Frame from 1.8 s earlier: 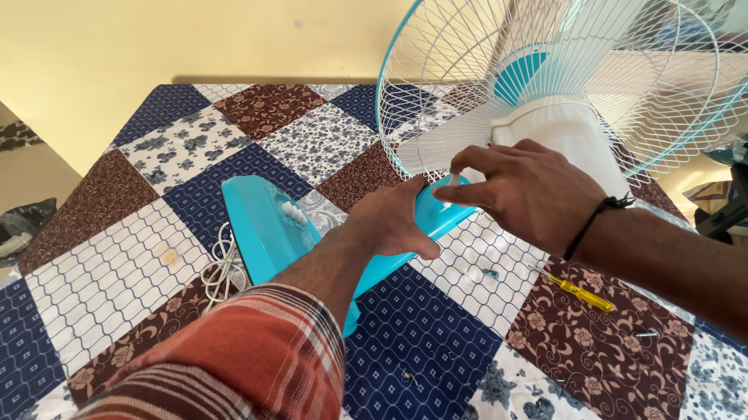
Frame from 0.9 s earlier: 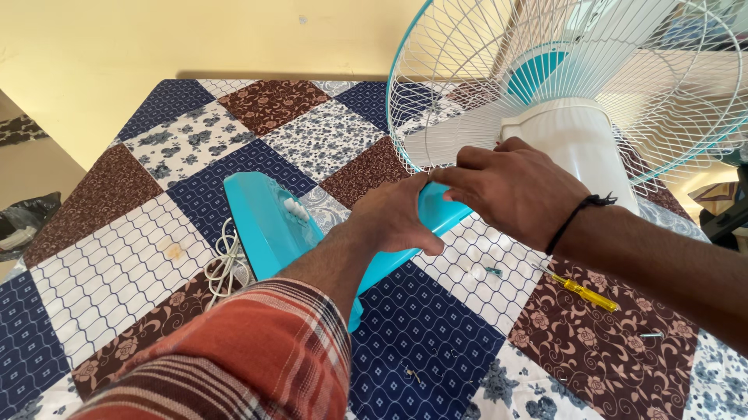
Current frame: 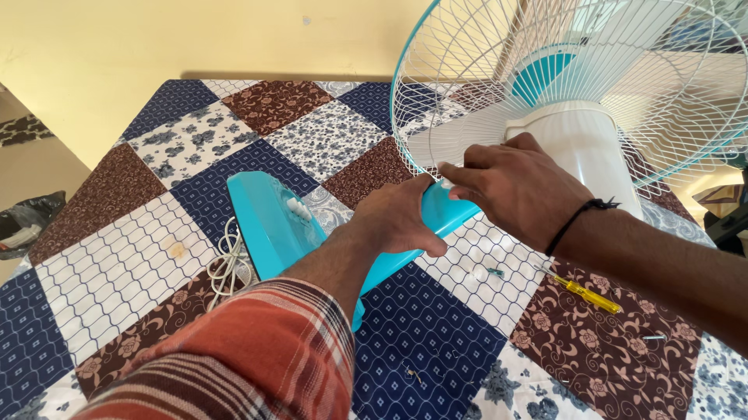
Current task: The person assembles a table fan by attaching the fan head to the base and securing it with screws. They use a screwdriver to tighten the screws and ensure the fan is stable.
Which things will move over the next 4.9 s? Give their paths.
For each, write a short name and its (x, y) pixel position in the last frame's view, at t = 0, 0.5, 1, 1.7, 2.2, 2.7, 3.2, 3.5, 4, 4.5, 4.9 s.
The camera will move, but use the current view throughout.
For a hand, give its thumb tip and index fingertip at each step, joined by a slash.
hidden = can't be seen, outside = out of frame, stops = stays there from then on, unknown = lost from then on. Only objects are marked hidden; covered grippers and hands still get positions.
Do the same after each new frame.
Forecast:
white wing knob screw: (451, 187) (459, 189) (458, 194) (455, 201) (458, 201) (464, 196) (466, 201) (471, 204) (467, 199) stops
left hand: (430, 257)/(426, 197) (432, 257)/(428, 201) (430, 259)/(435, 200) (430, 263)/(435, 200) (432, 266)/(436, 196) (439, 265)/(445, 201) (439, 266)/(443, 204) (440, 268)/(441, 203) (441, 265)/(439, 197) (440, 266)/(441, 200) (438, 265)/(434, 190)
right hand: (454, 203)/(446, 170) (461, 182)/(464, 184) (462, 192)/(446, 183) (459, 205)/(456, 195) (473, 202)/(442, 189) (471, 202)/(444, 188) (470, 208)/(458, 192) (462, 203)/(491, 199) (485, 200)/(439, 204) (477, 238)/(432, 155) (490, 238)/(445, 158)

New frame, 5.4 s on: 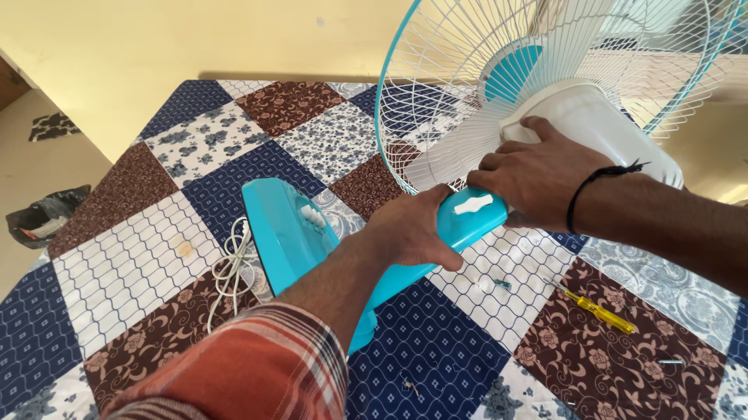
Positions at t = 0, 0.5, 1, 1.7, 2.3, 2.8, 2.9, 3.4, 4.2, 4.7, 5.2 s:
turquoise and white table fan: (496, 159) (499, 154) (499, 155) (494, 154) (493, 156) (492, 157) (492, 155) (491, 149) (487, 147) stops
white wing knob screw: (473, 204) (473, 204) (478, 200) (485, 195) (479, 196) (490, 202) (489, 204) (474, 199) (480, 195) (481, 200) hidden
left hand: (449, 271)/(445, 208) (472, 244)/(450, 176) (483, 173)/(460, 217) (478, 198)/(486, 193) (487, 201)/(474, 192) (479, 205)/(492, 200) (480, 209)/(494, 204) (495, 192)/(458, 208) (471, 207)/(473, 190) (457, 181)/(440, 182) (486, 210)/(493, 205)
right hand: (508, 230)/(475, 186) (510, 223)/(481, 184) (512, 222)/(478, 183) (517, 220)/(486, 196) (512, 220)/(485, 193) (516, 214)/(495, 195) (515, 213)/(499, 198) (512, 209)/(478, 184) (520, 209)/(486, 184) (522, 207)/(475, 170) (516, 207)/(475, 174)

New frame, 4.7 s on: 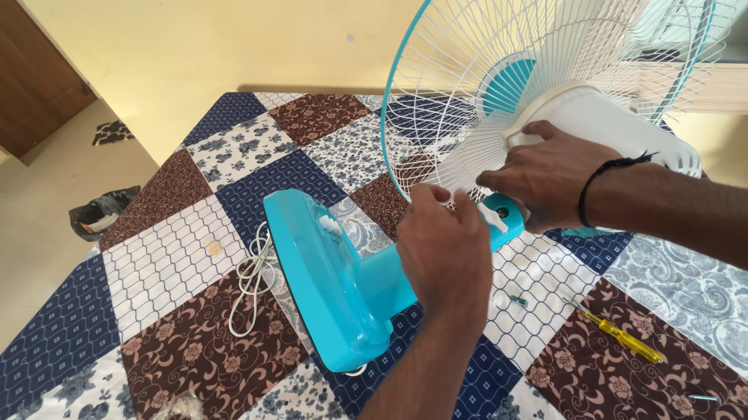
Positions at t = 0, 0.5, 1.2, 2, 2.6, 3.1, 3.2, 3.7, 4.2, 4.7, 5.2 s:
white wing knob screw: (492, 218) hidden hidden (496, 214) (501, 207) (504, 200) (509, 202) (501, 217) (500, 201) (507, 219) (500, 206)
left hand: (469, 199)/(453, 199) (498, 228)/(506, 223) (491, 193)/(476, 203) (486, 214)/(488, 204) (510, 200)/(483, 218) (514, 204)/(489, 203) (505, 206)/(496, 204) (491, 218)/(516, 196) (500, 208)/(491, 213) (496, 218)/(508, 212) (508, 212)/(492, 207)
right hand: (537, 226)/(491, 188) (531, 226)/(491, 192) (538, 225)/(498, 194) (529, 224)/(505, 192) (543, 223)/(510, 184) (544, 222)/(506, 183) (544, 224)/(500, 183) (539, 227)/(510, 190) (542, 222)/(507, 185) (537, 221)/(503, 186) (541, 221)/(508, 183)

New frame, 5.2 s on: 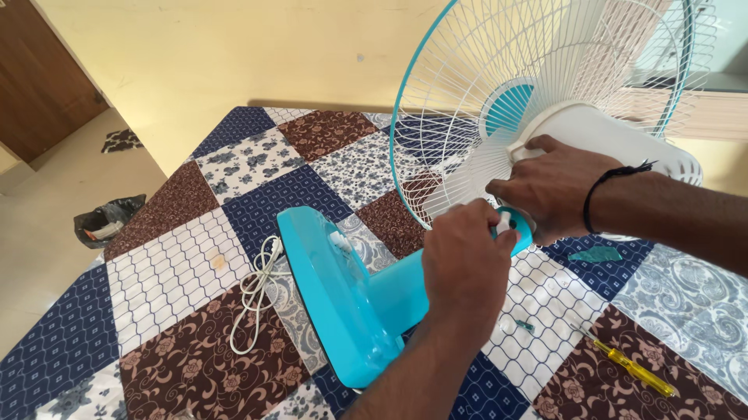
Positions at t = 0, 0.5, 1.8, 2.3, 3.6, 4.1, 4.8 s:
left hand: (511, 230)/(494, 225) (502, 249)/(507, 211) (502, 281)/(484, 215) (500, 282)/(480, 223) stops
right hand: (544, 239)/(511, 199) (543, 239)/(510, 199) (543, 251)/(473, 181) (535, 257)/(464, 186) (497, 230)/(500, 221) (496, 235)/(479, 213) (502, 239)/(518, 226)

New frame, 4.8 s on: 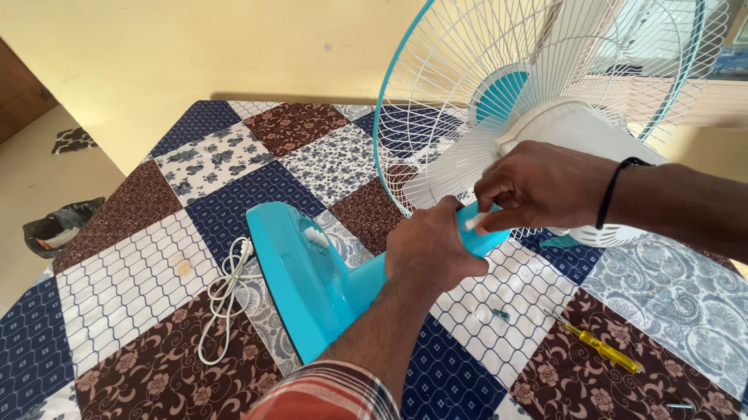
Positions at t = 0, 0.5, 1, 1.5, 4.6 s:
turquoise and white table fan: (491, 176) (491, 178) (490, 179) (493, 180) (509, 220)
white wing knob screw: (477, 220) (476, 221) (500, 297) stops
left hand: (476, 273)/(454, 218) (477, 270)/(453, 220) (474, 272)/(452, 219) (474, 272)/(450, 219) (497, 288)/(461, 241)
right hand: (479, 231)/(493, 218) (466, 219)/(497, 201) (507, 123)/(504, 121) (565, 61)/(561, 51) unknown

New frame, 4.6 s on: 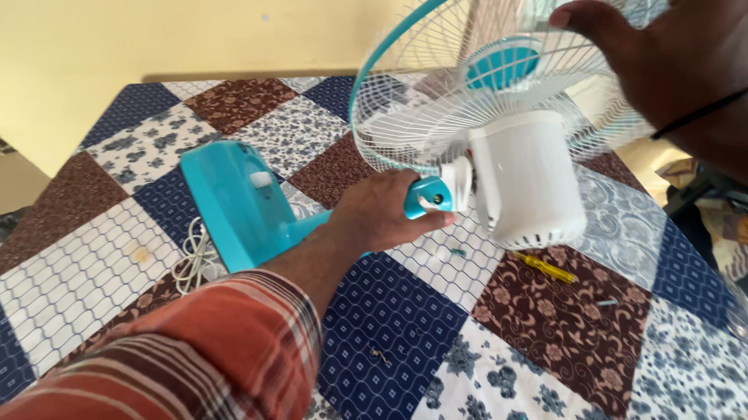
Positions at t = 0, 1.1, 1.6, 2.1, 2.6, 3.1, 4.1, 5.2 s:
turquoise and white table fan: (456, 161) (458, 176) (458, 177) (460, 178) (468, 179) (472, 177) (464, 188) (455, 191)
white wing knob screw: (429, 204) (429, 204) (429, 204) (429, 204) (429, 204) (429, 204) (429, 204) (440, 238)
left hand: (452, 224)/(416, 189) (449, 247)/(409, 195) (451, 249)/(410, 197) (453, 249)/(411, 198) (453, 250)/(413, 191) (459, 241)/(413, 187) (424, 247)/(398, 210) (419, 249)/(405, 209)

